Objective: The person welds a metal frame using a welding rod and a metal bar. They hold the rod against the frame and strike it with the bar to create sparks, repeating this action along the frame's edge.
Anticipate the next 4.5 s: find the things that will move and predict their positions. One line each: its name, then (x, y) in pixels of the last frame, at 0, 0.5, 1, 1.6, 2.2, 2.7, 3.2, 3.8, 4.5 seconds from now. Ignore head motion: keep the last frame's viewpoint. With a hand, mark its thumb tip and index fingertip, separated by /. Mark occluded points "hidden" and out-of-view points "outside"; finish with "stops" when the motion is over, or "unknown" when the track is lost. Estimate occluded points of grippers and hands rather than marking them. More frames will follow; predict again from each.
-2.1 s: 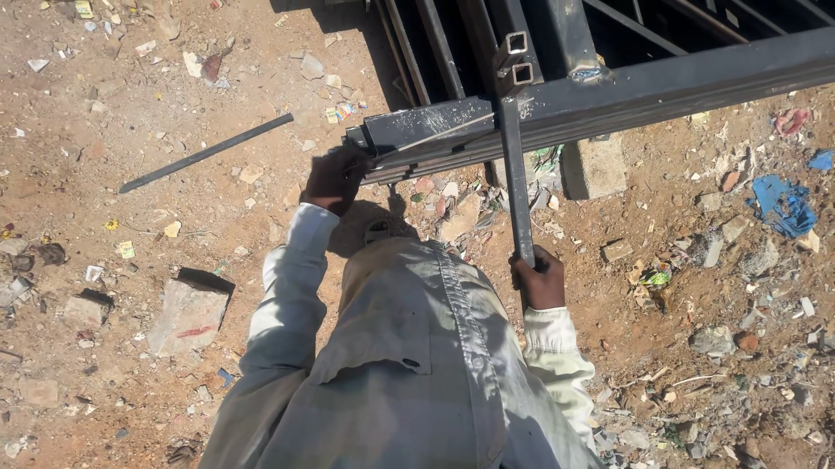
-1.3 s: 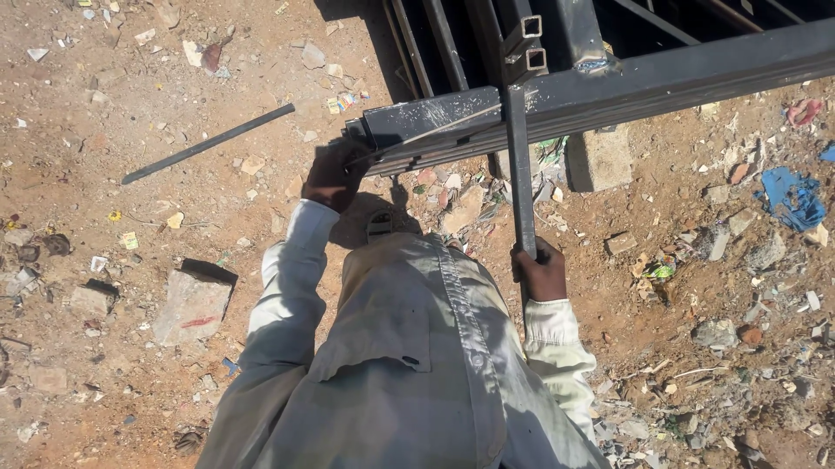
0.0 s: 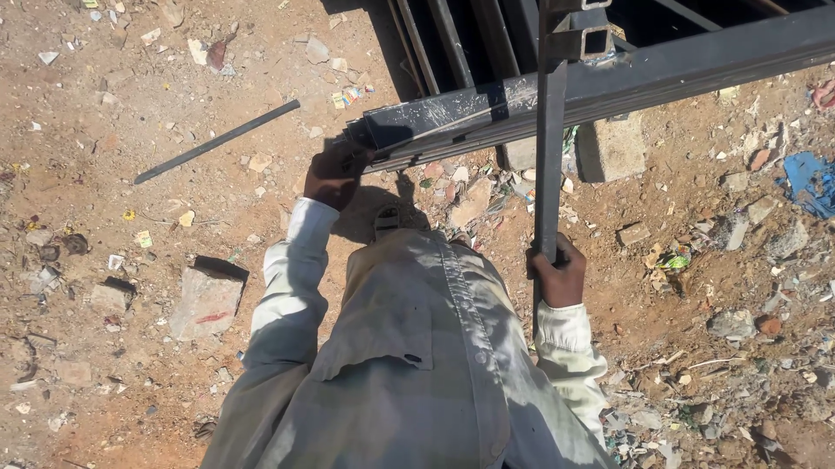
square metal bar with two prongs: (549, 146) (516, 153) (529, 153) (544, 150) (520, 155) (537, 151) (531, 155) (515, 153) (520, 148)
left hand: (370, 153)/(368, 150) (370, 157)/(366, 150) (371, 152)/(370, 149) (372, 154)/(374, 152) (379, 154)/(372, 150) (381, 153)/(371, 155) (390, 172)/(382, 163) (394, 175)/(390, 177) (394, 170)/(392, 171)
right hand: (532, 254)/(531, 250) (519, 250)/(518, 248) (524, 254)/(522, 250) (530, 257)/(527, 257) (517, 255)/(515, 255) (530, 258)/(529, 251) (530, 258)/(528, 254) (521, 250)/(525, 248) (528, 247)/(528, 244)

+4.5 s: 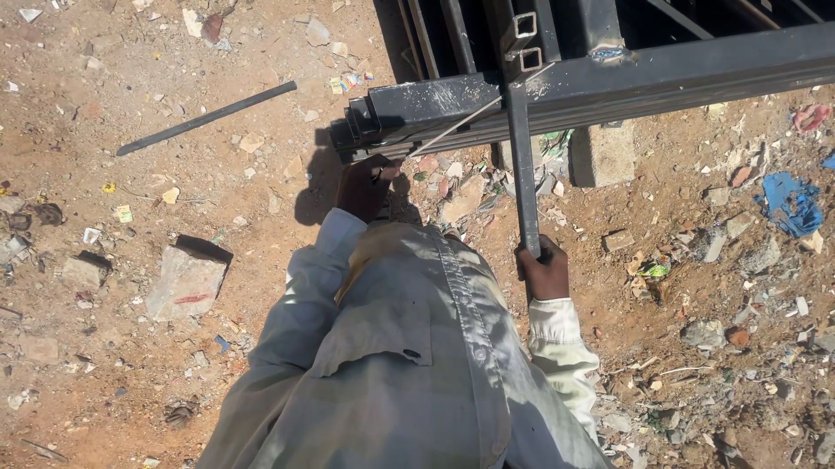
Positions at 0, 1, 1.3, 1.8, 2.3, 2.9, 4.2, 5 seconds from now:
square metal bar with two prongs: (522, 152) (525, 159) (531, 155) (523, 160) (565, 154) (522, 158) (555, 148) (561, 159)
left hand: (397, 167)/(394, 167) (403, 161)/(398, 173) (406, 165)/(401, 174) (406, 165)/(400, 176) (405, 166)/(398, 172) (403, 163)/(397, 184) (406, 162)/(400, 172) (411, 163)/(402, 165)
right hand: (524, 251)/(523, 248) (517, 254)/(515, 255) (522, 255)/(518, 253) (519, 257)/(518, 255) (537, 259)/(535, 253) (522, 259)/(518, 256) (540, 255)/(537, 248) (541, 265)/(538, 256)

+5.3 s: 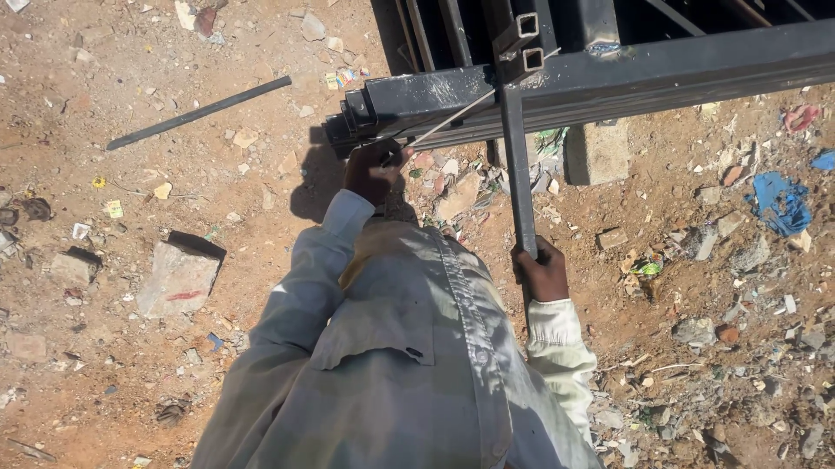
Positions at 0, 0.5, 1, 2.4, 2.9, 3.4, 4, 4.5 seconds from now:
square metal bar with two prongs: (517, 156) (562, 149) (521, 155) (526, 147) (554, 150) (529, 157) (550, 148) (523, 157)
left hand: (411, 153)/(401, 158) (414, 152)/(405, 156) (415, 151)/(409, 160) (408, 149)/(404, 173) (406, 154)/(399, 160) (411, 153)/(398, 153) (425, 147)/(417, 166) (424, 144)/(415, 164)
right hand: (519, 254)/(516, 251) (533, 252)/(532, 247) (516, 252)/(513, 250) (520, 248)/(519, 243) (528, 247)/(525, 246) (519, 254)/(516, 252) (523, 251)/(523, 249) (515, 251)/(512, 251)

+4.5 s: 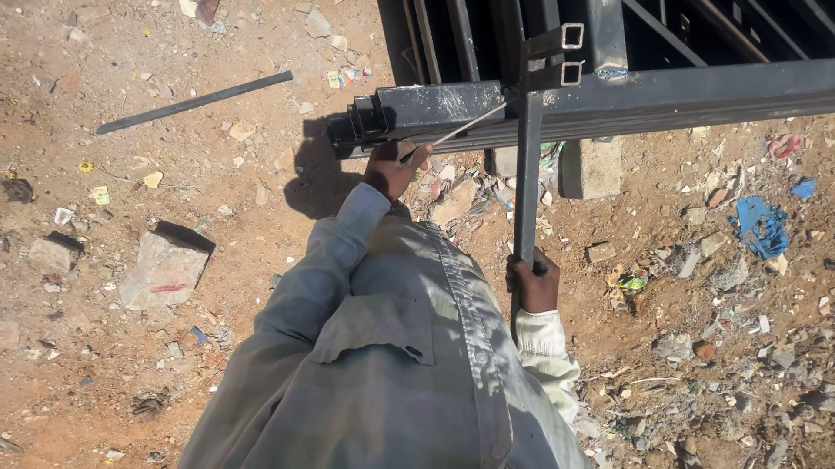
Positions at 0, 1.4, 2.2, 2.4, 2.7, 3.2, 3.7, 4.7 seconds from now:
square metal bar with two prongs: (527, 167) (519, 164) (520, 160) (527, 159) (553, 157) (526, 159) (529, 156) (520, 159)
left hand: (432, 147)/(421, 167) (425, 146)/(416, 160) (421, 145)/(410, 147) stops

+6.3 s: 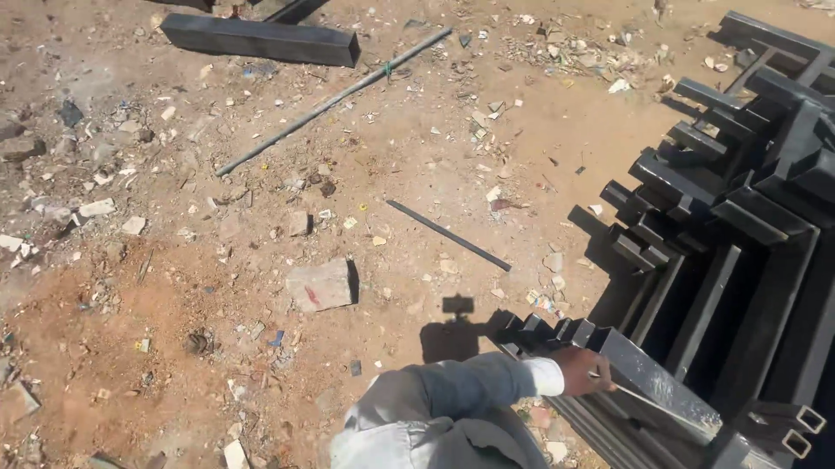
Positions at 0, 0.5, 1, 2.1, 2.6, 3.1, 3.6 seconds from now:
square metal bar with two prongs: hidden hidden hidden outside (645, 457) outside (663, 463)
thin welding rod: (668, 412) (689, 418) (685, 396) (657, 383) (654, 380) (658, 385) (648, 376)
left hand: (615, 390)/(605, 383) (628, 394)/(616, 387) (619, 377)/(609, 372) (586, 360)/(578, 354) (588, 362)/(581, 355) (586, 363)/(579, 357) (589, 355)/(582, 349)

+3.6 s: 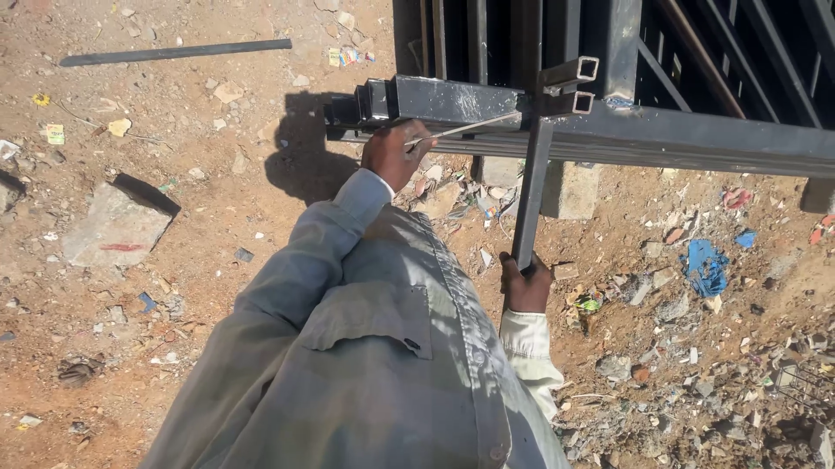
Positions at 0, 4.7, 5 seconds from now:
thin welding rod: (493, 121) (530, 122) (522, 114)
left hand: (435, 139)/(427, 137) (453, 144)/(449, 136) (448, 143)/(447, 136)

